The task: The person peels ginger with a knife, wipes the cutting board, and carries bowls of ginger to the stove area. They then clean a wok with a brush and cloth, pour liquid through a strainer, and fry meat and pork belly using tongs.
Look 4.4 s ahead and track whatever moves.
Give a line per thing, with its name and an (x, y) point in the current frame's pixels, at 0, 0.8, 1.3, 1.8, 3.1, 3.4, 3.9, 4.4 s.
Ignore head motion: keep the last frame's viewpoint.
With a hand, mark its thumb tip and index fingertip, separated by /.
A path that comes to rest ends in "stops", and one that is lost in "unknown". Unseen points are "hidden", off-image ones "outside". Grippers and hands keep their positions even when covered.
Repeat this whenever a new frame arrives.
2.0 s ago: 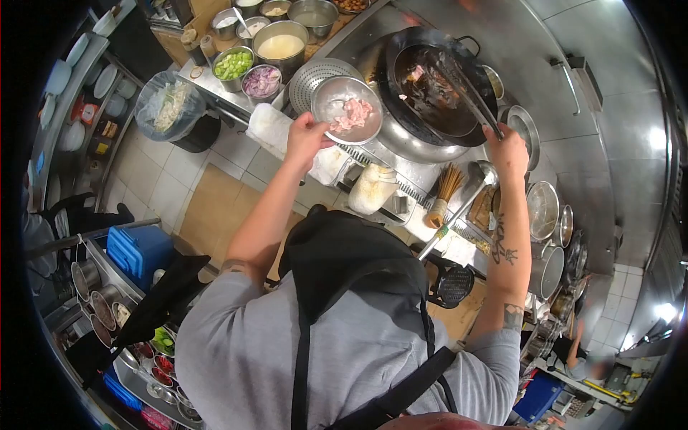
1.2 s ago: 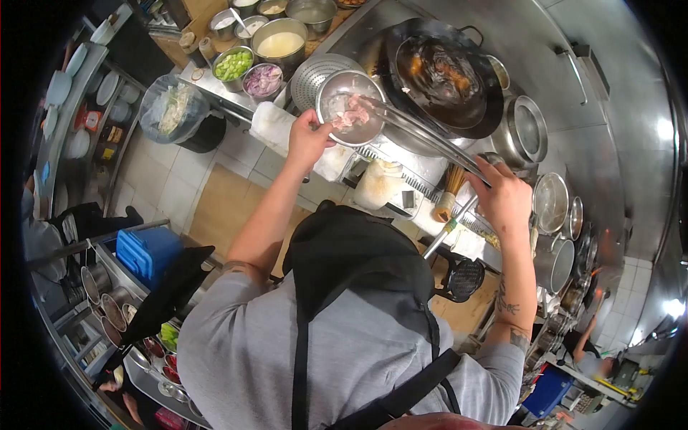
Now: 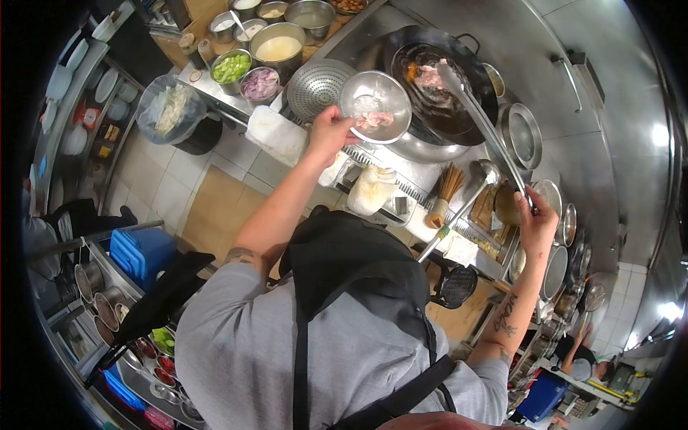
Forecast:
steel mixing bowl: (375, 106) (361, 115) (339, 122) (354, 128) (349, 127) (344, 127) (337, 119) (339, 121)
long metal tongs: (486, 129) (496, 101) (450, 133) (488, 94) (491, 98) (500, 123) (403, 165) (477, 129)
clump of raw meat pieces: (374, 119) (358, 127) (340, 133) (352, 139) (452, 57) hidden hidden hidden
left hand: (354, 119)/(349, 120) (334, 130)/(330, 130) (318, 137)/(312, 138) (328, 141)/(323, 142) (328, 140)/(321, 141) (320, 140)/(313, 141) (313, 134)/(303, 138) (314, 139)/(304, 141)
right hand: (518, 196)/(525, 188) (507, 131)/(517, 137) (487, 170)/(490, 170) (502, 128)/(513, 134) (508, 135)/(520, 137) (508, 144)/(521, 142) (457, 206)/(470, 183) (496, 161)/(506, 156)

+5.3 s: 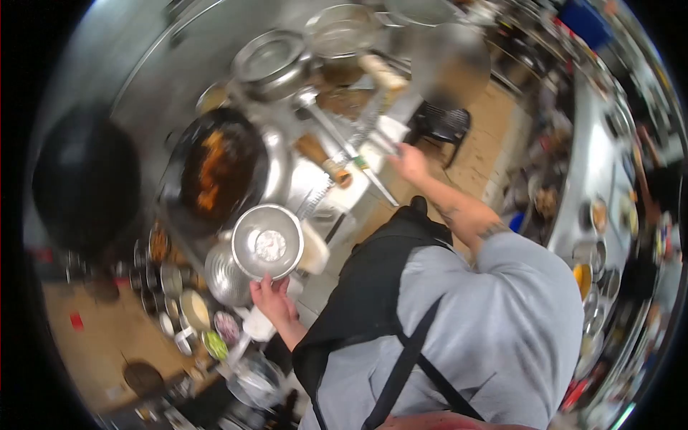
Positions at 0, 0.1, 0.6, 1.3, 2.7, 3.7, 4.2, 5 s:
steel mixing bowl: (268, 242) (296, 222) (482, 161) (601, 166) stops
long metal tongs: (381, 140) (369, 142) (364, 140) stops
steel mixing bowl: (598, 215) (598, 215) (598, 215) (598, 215) (579, 178) (434, 109) (373, 105) (303, 186)
wire mesh strainer with wooden handle: (343, 32) (343, 32) (343, 32) (343, 32) (286, 35) (212, 177) (205, 175) (212, 198)
left hand: (266, 276)/(262, 272) (277, 258)/(272, 253) (444, 176)/(442, 176) (517, 163)/(516, 163) (324, 143)/(309, 127) (252, 299)/(227, 280) (247, 294)/(223, 275) (262, 274)/(243, 273)
right hand: (388, 158)/(395, 146) (380, 154)/(386, 142) (488, 164)/(484, 175) (585, 177)/(580, 176) (573, 190)/(567, 186) (459, 130)/(451, 131) (406, 118)/(405, 124) (339, 184)/(339, 191)

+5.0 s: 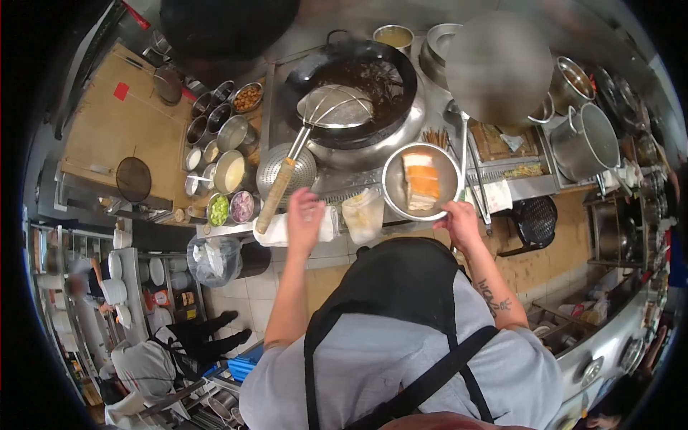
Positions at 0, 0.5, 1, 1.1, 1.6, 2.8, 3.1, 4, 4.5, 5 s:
long metal tongs: (477, 188) (476, 171) (486, 169) (497, 168) (472, 205) (461, 210) (460, 216) (452, 214) (408, 68) (363, 58)
steel mixing bowl: (421, 181) (386, 191) (373, 200) (366, 200) (359, 219) (348, 218) (346, 220) (342, 224) (330, 223) (318, 231)
pork belly slice: hidden (393, 200) (382, 205) (377, 202) (373, 228) (373, 219) (374, 222) (330, 245) (322, 88) (308, 93)
pork belly slice: hidden (389, 186) (377, 192) (371, 190) (373, 212) (369, 207) (368, 210) (358, 207) (346, 202) (332, 210)
pork belly slice: hidden hidden hidden hidden hidden hidden hidden hidden (350, 215) (337, 223)
pork belly slice: hidden hidden hidden hidden hidden hidden hidden hidden (355, 226) (343, 232)
left hand: (323, 206)/(308, 190) (361, 211)/(361, 206) (352, 219)/(350, 216) (347, 219)/(344, 216) (338, 222)/(333, 221) (338, 226)/(333, 225) (337, 230)/(333, 228) (338, 231)/(333, 230) (325, 232)/(322, 230) (316, 243)/(312, 245)
right hand: (444, 204)/(438, 208) (468, 196)/(475, 194) (492, 203)/(502, 196) (504, 206)/(514, 204) (521, 240)/(526, 213) (500, 221)/(498, 193) (498, 229)/(497, 200) (497, 225)/(489, 198) (440, 87)/(450, 69) (384, 72)/(398, 60)

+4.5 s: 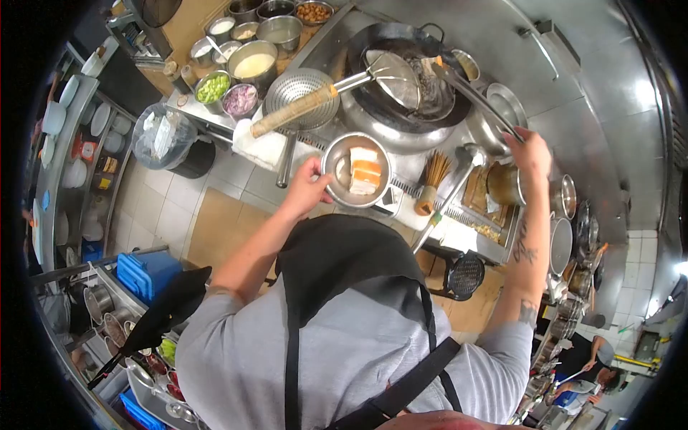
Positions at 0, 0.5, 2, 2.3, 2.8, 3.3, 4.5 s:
long metal tongs: (479, 101) (449, 64) (469, 106) (459, 90) (452, 73) (449, 64) (470, 120)
steel mixing bowl: (356, 170) (338, 171) (335, 148) (330, 150) (320, 155) (321, 155) (338, 142)
pork belly slice: (437, 63) (404, 53) stops
pork belly slice: (364, 161) (345, 160) (407, 60) (425, 63) (419, 67) stops
pork belly slice: (365, 175) (348, 175) (344, 141) (338, 142) (329, 148) (330, 149) (419, 77)
pork belly slice: (363, 187) (347, 186) (344, 157) (339, 158) (330, 163) (330, 163) (346, 140)
left hand: (331, 175)/(328, 172) (313, 180)/(308, 180) (309, 149)/(303, 153) (303, 154)/(297, 157) (294, 161)/(288, 164) (296, 161)/(290, 165) (315, 145)/(309, 147)
right hand: (506, 136)/(518, 131) (470, 91)/(483, 92) (507, 154)/(517, 145) (480, 118)/(493, 120) (471, 96)/(483, 95) (474, 95)/(487, 88) (509, 166)/(516, 159)

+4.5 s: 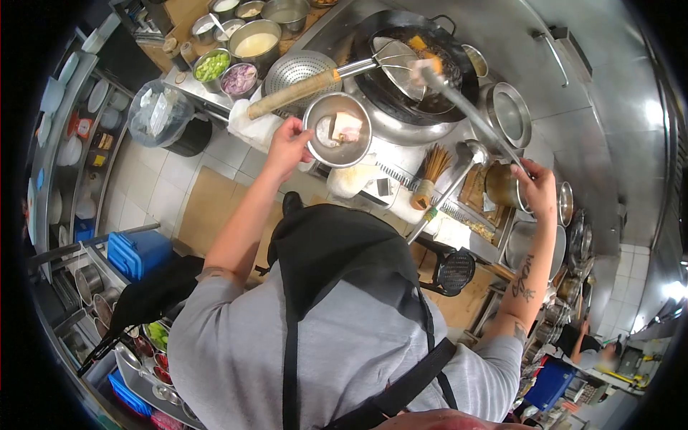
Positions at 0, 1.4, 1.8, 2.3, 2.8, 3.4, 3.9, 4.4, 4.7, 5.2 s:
long metal tongs: (476, 118) (422, 169) (407, 174) (392, 179) (481, 136) (480, 114) (444, 234) (455, 196) (452, 202) (452, 202)
steel mixing bowl: (338, 129) (344, 138) (348, 135) (349, 134) (342, 133) (338, 142) (353, 155) (402, 221) (442, 289) (431, 397)
left hand: (312, 130)/(306, 132) (323, 135)/(317, 136) (326, 136)/(319, 135) (321, 137)/(315, 137) (317, 131)/(309, 133) (307, 141)/(302, 141) (324, 143)/(320, 141) (381, 207)/(373, 205) (427, 274)/(422, 271) (432, 336)/(431, 335)
right hand: (512, 169)/(520, 163) (463, 206)/(474, 185) (456, 209)/(459, 202) (430, 217)/(428, 222) (488, 173)/(489, 177) (482, 144)/(486, 156) (440, 242)/(450, 248) (450, 238)/(452, 236) (433, 312)/(429, 307) (419, 394)/(418, 390)

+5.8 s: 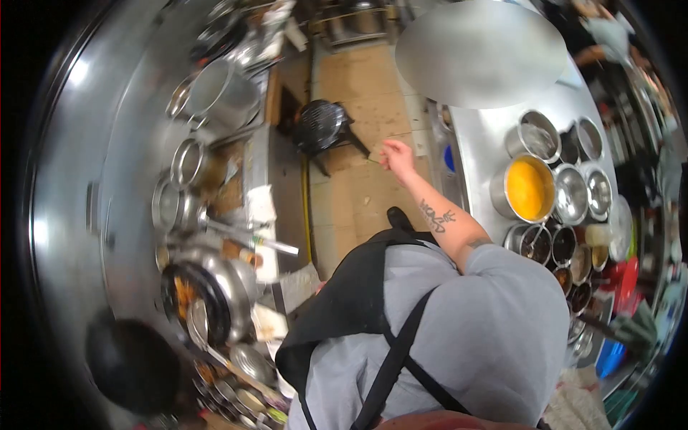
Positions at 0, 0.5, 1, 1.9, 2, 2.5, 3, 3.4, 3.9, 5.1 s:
left hand: (329, 278)/(331, 279) (348, 344)/(354, 346) (318, 335)/(318, 334) (294, 349)/(273, 338) (294, 351)/(272, 339) (289, 349)/(269, 339) (290, 348)/(266, 341) (288, 347)/(268, 341) (291, 342)/(275, 337) (297, 342)/(269, 338)
right hand: (384, 149)/(384, 143) (432, 239)/(435, 239) (458, 234)/(458, 223) (451, 247)/(452, 239) stops

